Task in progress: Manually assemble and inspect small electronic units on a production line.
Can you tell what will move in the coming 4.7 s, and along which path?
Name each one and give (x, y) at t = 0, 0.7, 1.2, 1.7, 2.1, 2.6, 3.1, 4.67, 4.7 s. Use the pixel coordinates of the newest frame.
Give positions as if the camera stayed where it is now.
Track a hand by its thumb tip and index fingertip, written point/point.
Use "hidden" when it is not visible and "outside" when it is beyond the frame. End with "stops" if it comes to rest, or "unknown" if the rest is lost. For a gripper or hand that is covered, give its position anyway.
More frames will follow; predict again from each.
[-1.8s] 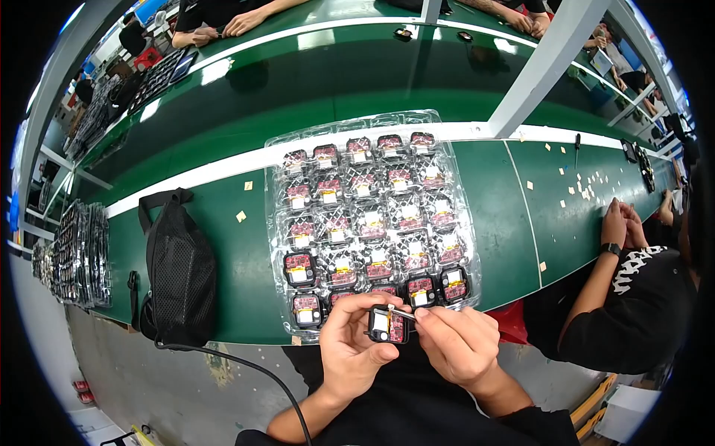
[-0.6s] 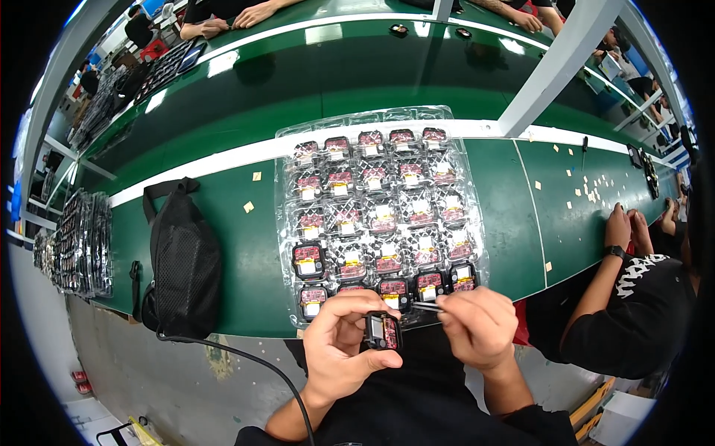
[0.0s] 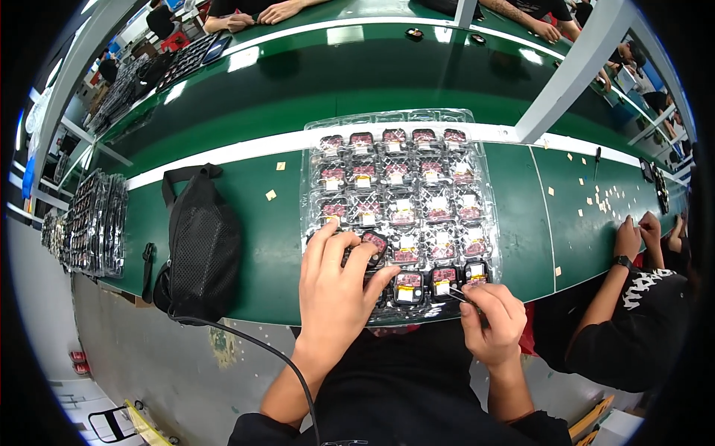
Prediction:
metal tweezers: (461, 295) (494, 278) (493, 280) (502, 290) (501, 289) (501, 288) (503, 286) (509, 256) (508, 255)
left hand: (385, 267)/(370, 252) (373, 260)/(369, 251) (370, 258)/(368, 251) (371, 324)/(363, 274) (363, 320)/(364, 283) (363, 319)/(364, 284) (361, 315)/(366, 282) (335, 266)/(333, 239) (333, 265)/(332, 239)
right hand: (462, 301)/(467, 288) (485, 281)/(496, 266) (483, 281)/(495, 265) (464, 304)/(501, 263) (464, 302)/(500, 265) (461, 304)/(501, 265) (468, 298)/(500, 262) (505, 266)/(508, 252) (505, 267)/(509, 253)

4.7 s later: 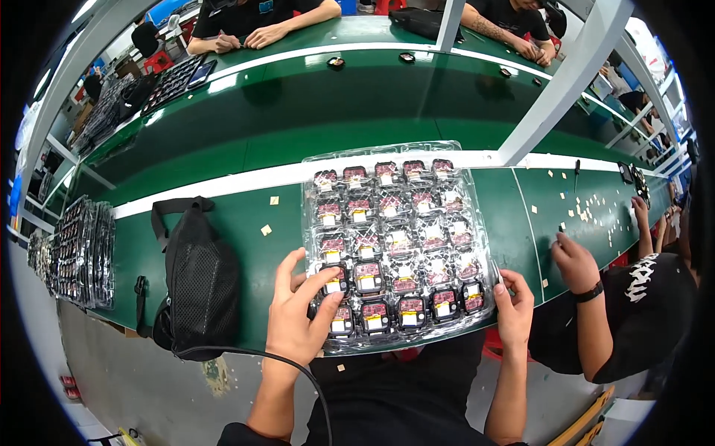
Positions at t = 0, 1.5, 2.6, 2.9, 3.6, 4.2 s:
metal tweezers: (497, 273) (512, 243) (486, 315) (469, 349) (428, 326) (434, 327)
black unit with red circuit board: hidden (518, 236) (447, 317) (437, 337) (414, 335) (423, 337)
left hand: (334, 297)/(332, 272) (381, 304)/(356, 269) (428, 355)/(414, 296) (429, 365)/(424, 308) (408, 358)/(402, 311) (420, 358)/(412, 315)
right hand: (495, 284)/(497, 271) (515, 247)/(525, 230) (430, 340)/(464, 303) (422, 365)/(456, 324) (432, 333)/(440, 320) (437, 331)/(445, 321)

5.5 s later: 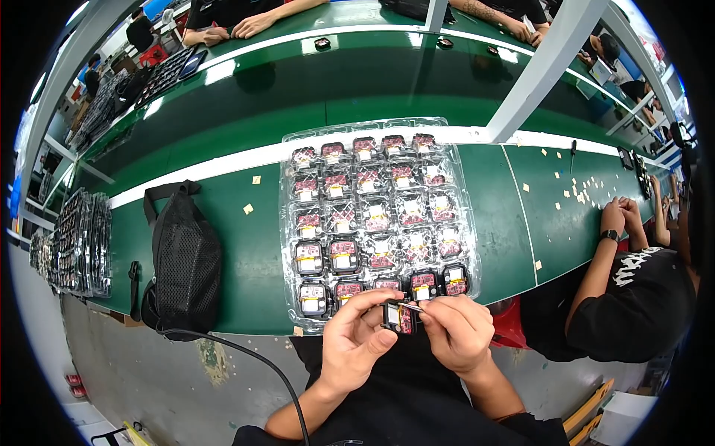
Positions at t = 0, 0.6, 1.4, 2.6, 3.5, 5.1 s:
metal tweezers: (416, 308) (415, 307) (421, 308) hidden (487, 248) (484, 250)
black unit with red circuit board: (399, 317) (401, 317) (405, 319) (381, 250) stops
left hand: (393, 338)/(388, 291) (396, 333)/(391, 291) (394, 339)/(388, 294) (383, 278)/(381, 262) (259, 265)/(267, 249) (375, 366)/(355, 328)

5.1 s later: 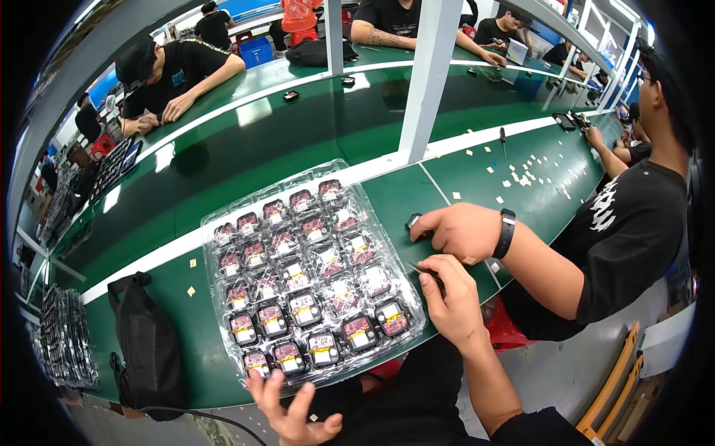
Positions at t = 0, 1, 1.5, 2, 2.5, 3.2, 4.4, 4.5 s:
metal tweezers: (425, 274) (402, 348) (385, 393) (361, 385) stops
black unit with red circuit board: (417, 226) (393, 389) (335, 404) (339, 400) (343, 399) stops
left hand: (341, 417)/(310, 385) (378, 415)/(369, 374) (340, 426)/(318, 382) (352, 423)/(320, 381) (355, 421)/(325, 380) stops
right hand: (421, 276)/(423, 266) (402, 409)/(428, 361) (361, 418)/(375, 380) (379, 384)/(370, 378) (373, 384)/(372, 377) (370, 391)/(370, 383) (378, 384)/(371, 380) (378, 383)/(372, 379)

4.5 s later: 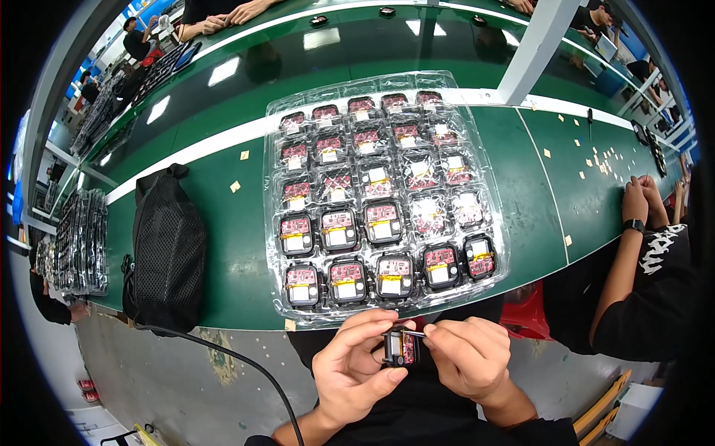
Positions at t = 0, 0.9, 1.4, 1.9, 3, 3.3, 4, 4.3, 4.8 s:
metal tweezers: (416, 333) (453, 210) (429, 206) (506, 191) (510, 227) stops
black unit with red circuit board: (401, 348) (432, 224) (427, 220) stops
left hand: (405, 375)/(384, 322) (273, 267)/(250, 243) (274, 263)/(264, 237) (274, 265)/(265, 239) (264, 268)/(259, 244) stops
right hand: (433, 332)/(431, 327) (450, 219)/(448, 199) (446, 214)/(435, 201) (503, 195)/(505, 182) (504, 227)/(506, 217) stops

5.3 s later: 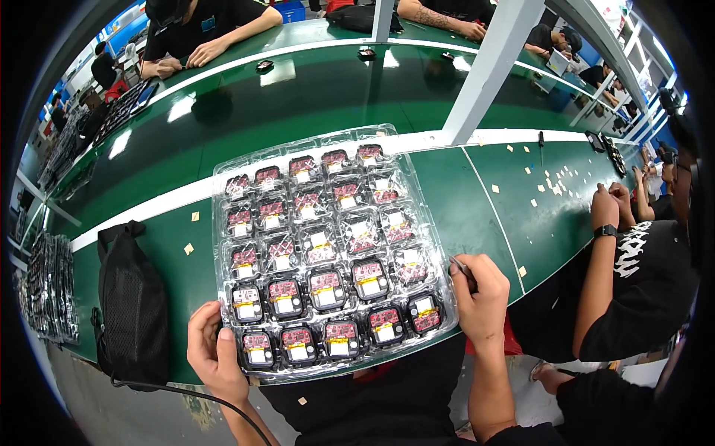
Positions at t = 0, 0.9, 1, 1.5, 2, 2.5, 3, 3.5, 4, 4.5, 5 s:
metal tweezers: (465, 271) (463, 271) (463, 270) (465, 267) (497, 218) (427, 420) (395, 395) (371, 392) stops
black unit with red circuit board: hidden hidden hidden (500, 219) (496, 227) (388, 407) (351, 417) (350, 412) (353, 410) stops
right hand: (458, 269)/(459, 259) (457, 271)/(453, 255) (458, 270)/(455, 255) (458, 267)/(457, 254) (494, 227)/(505, 217) (375, 438)/(418, 394) (370, 419)/(401, 387) (376, 394)/(378, 385) (378, 390)/(376, 377) stops

